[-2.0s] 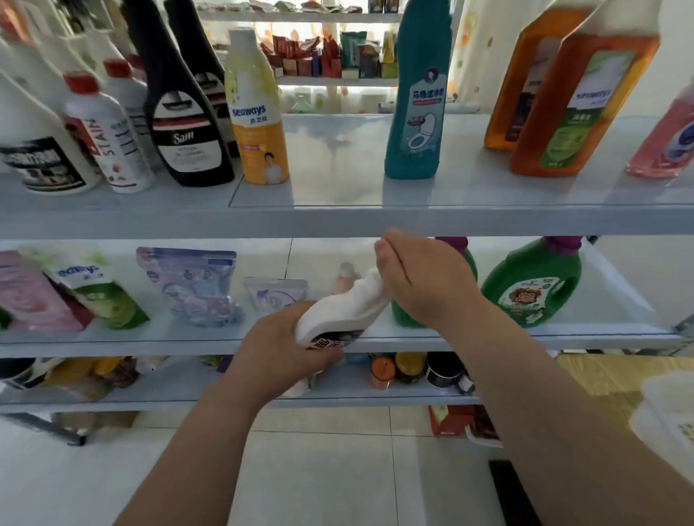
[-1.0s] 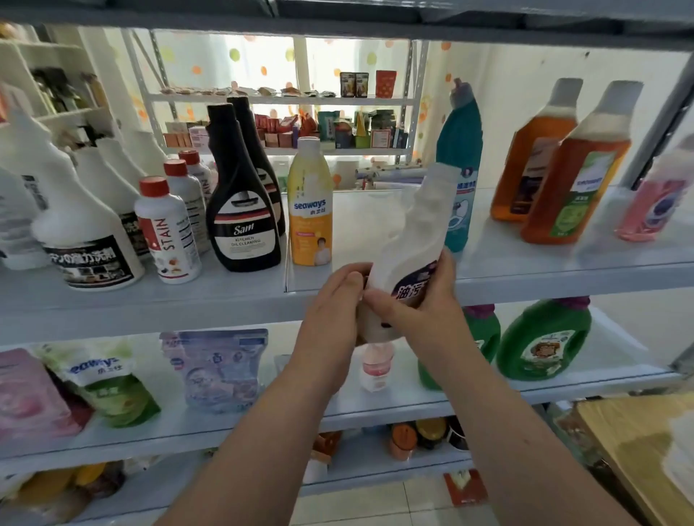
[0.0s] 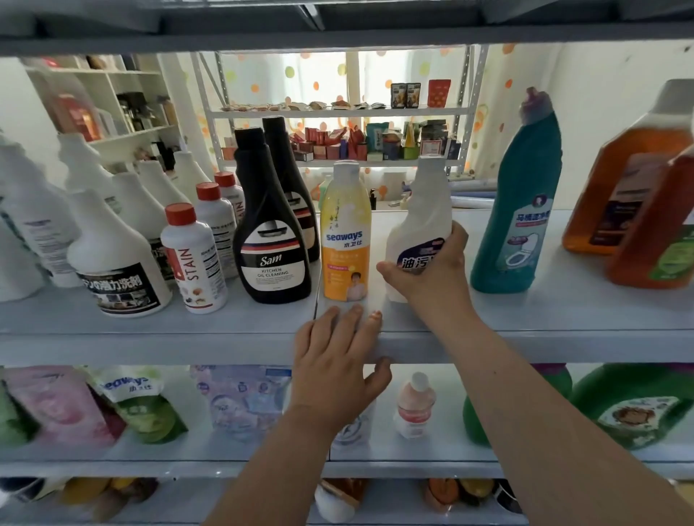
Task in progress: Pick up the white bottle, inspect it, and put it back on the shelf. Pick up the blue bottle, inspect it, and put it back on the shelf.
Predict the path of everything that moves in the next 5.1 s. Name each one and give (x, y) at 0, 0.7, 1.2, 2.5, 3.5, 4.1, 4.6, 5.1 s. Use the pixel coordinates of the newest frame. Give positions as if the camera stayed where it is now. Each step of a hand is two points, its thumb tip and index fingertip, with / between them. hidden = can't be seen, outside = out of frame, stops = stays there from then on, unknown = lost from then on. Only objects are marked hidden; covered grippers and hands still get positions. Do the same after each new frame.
teal toilet cleaner bottle: (522, 201) (522, 201) (522, 201) (563, 424) outside outside outside (529, 500)
left hand: (380, 357)/(365, 318) (380, 355)/(367, 317) (539, 280)/(487, 228) (550, 515)/(488, 419) outside outside/(569, 520) outside outside/(469, 498)
right hand: (381, 265)/(439, 222) (477, 326)/(477, 315) (561, 300)/(554, 292) (530, 479)/(530, 434) (632, 507)/(619, 448) outside/(593, 477) outside/(549, 485) outside/(526, 466)

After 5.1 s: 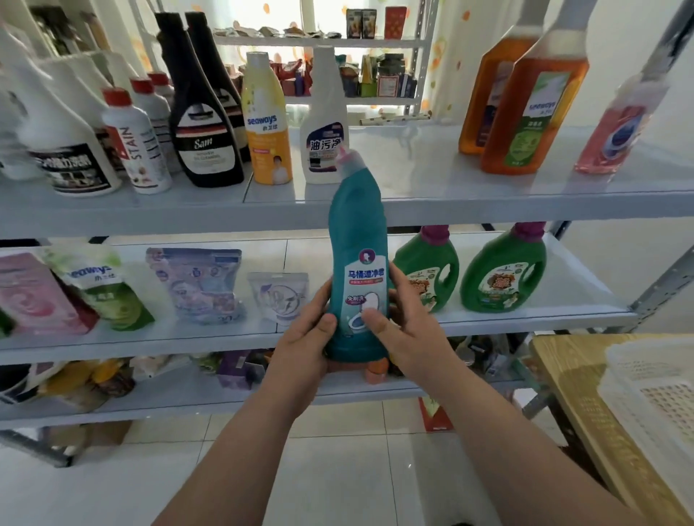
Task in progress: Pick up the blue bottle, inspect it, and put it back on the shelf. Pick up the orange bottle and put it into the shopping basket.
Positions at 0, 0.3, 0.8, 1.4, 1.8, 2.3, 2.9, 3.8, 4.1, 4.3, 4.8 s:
teal toilet cleaner bottle: (358, 258) (392, 159) (408, 97) (389, 103) (390, 104) (388, 122) stops
orange bottle with green label: (536, 100) (536, 100) (536, 100) (536, 100) (536, 100) (536, 100) (539, 106) (545, 181) (492, 286) (486, 369) (506, 385)
white screw cap: (578, 11) (578, 11) (578, 11) (578, 11) (578, 11) (578, 11) (582, 13) (588, 54) (503, 176) (509, 289) (553, 304)
left hand: (330, 310)/(337, 281) (359, 226)/(367, 185) (364, 204)/(354, 188) (354, 229)/(343, 200) (355, 229)/(345, 201) (375, 228)/(358, 205) (538, 144)/(499, 117) (537, 181)/(523, 177) (507, 267)/(475, 271) (492, 326)/(511, 358) (477, 371)/(474, 378)
right hand: (363, 310)/(375, 263) (380, 236)/(406, 178) (395, 152)/(417, 120) (384, 157)/(403, 131) (393, 148)/(411, 138) (477, 196)/(466, 198) (546, 183)/(544, 190) (564, 205)/(562, 182) (532, 292)/(516, 278) (510, 330)/(473, 342) (507, 395)/(534, 353)

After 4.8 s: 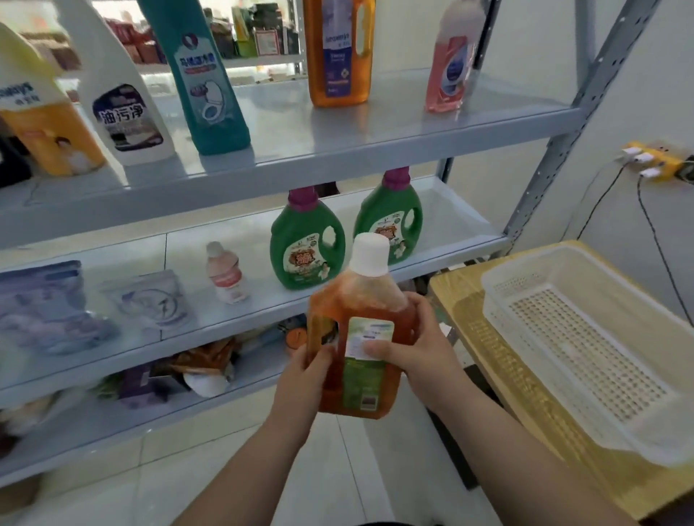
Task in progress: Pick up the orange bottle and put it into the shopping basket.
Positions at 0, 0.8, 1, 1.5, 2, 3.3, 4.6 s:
orange bottle with green label: (362, 338) (454, 335) (452, 341) (346, 348) (275, 375) (334, 320) (268, 356)
white screw cap: (370, 253) (462, 241) (447, 246) (380, 292) (283, 313) (360, 266) (271, 274)
left hand: (338, 332)/(341, 339) (437, 338)/(424, 333) (458, 351)/(427, 340) (363, 387)/(337, 356) (294, 408)/(275, 361) (349, 349)/(319, 315) (279, 402)/(258, 351)
right hand: (362, 349)/(386, 300) (466, 296)/(464, 273) (461, 305)/(457, 275) (354, 299)/(367, 297) (281, 306)/(314, 313) (359, 287)/(339, 271) (296, 302)/(289, 262)

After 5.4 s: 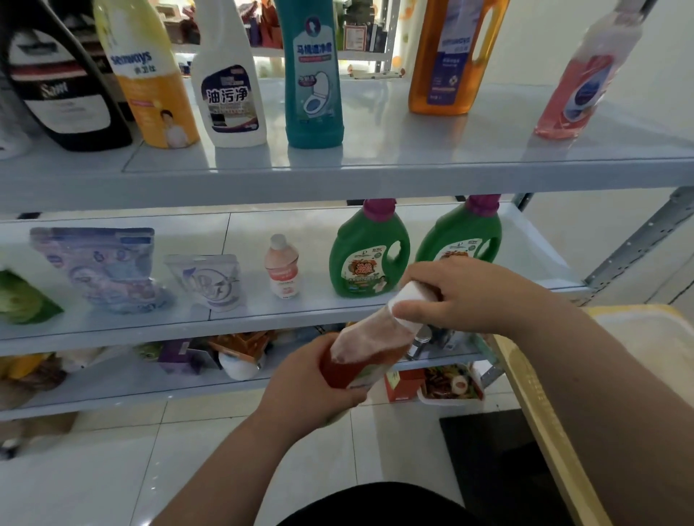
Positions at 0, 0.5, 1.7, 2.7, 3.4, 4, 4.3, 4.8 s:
orange bottle with green label: (363, 349) (371, 344) (356, 378) (378, 374) (414, 402) outside outside outside
white screw cap: (412, 300) (416, 294) (406, 337) (413, 327) (442, 301) outside outside outside
left hand: (371, 391)/(353, 343) (379, 381)/(354, 331) (362, 417)/(346, 367) (385, 408)/(359, 361) (390, 339)/(391, 356) (621, 396)/(630, 395) outside outside
right hand: (397, 310)/(398, 295) (404, 308)/(401, 279) (390, 330)/(402, 322) (406, 304)/(423, 326) (441, 394)/(421, 394) (674, 443)/(646, 434) outside outside

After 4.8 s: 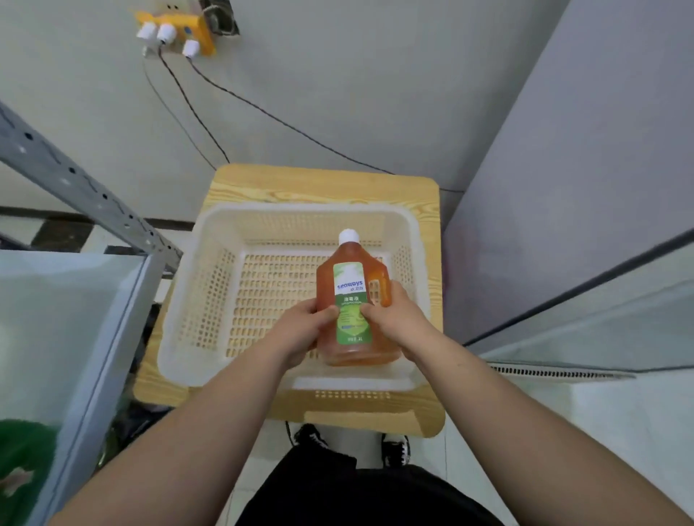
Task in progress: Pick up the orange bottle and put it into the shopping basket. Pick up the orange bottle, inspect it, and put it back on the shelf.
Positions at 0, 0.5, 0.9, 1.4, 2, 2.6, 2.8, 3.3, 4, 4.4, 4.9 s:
white screw cap: (348, 236) (367, 249) (363, 248) stops
left hand: (335, 313)/(338, 307) (341, 320)/(337, 308) (348, 324)/(339, 314) (318, 377)/(310, 381) outside unknown
right hand: (359, 304)/(376, 283) (363, 320)/(367, 300) (357, 343)/(362, 313) (351, 369)/(345, 364) outside unknown

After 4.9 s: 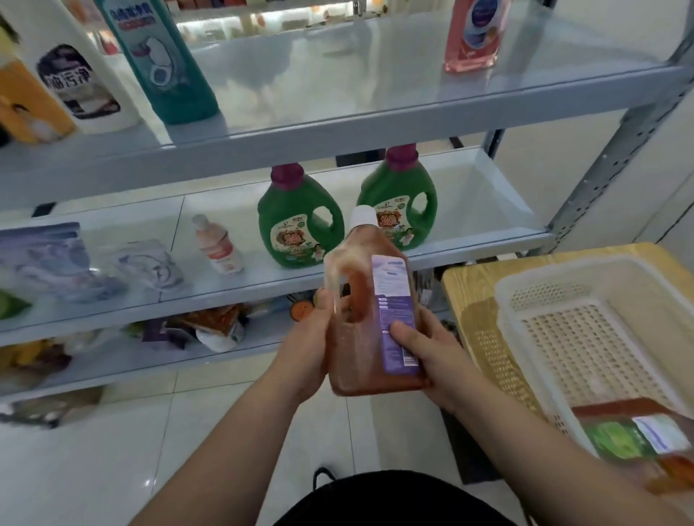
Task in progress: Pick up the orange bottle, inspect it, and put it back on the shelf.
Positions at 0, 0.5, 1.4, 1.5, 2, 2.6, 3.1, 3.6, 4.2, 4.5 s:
orange bottle with purple label: (371, 312) (397, 329) (327, 338) (295, 339) (244, 335) (304, 314) (391, 89) outside outside outside
left hand: (339, 288)/(362, 299) (396, 334)/(366, 335) (321, 327)/(333, 323) (288, 317)/(327, 346) (266, 338)/(254, 317) (297, 312)/(295, 287) (361, 156)/(329, 87) (322, 5)/outside (310, 3)/outside (313, 3)/outside
right hand: (385, 331)/(389, 307) (423, 319)/(410, 320) (361, 299)/(352, 307) (341, 308)/(323, 318) (302, 315)/(298, 326) (338, 323)/(347, 297) (405, 157)/(425, 111) outside (336, 4)/outside outside

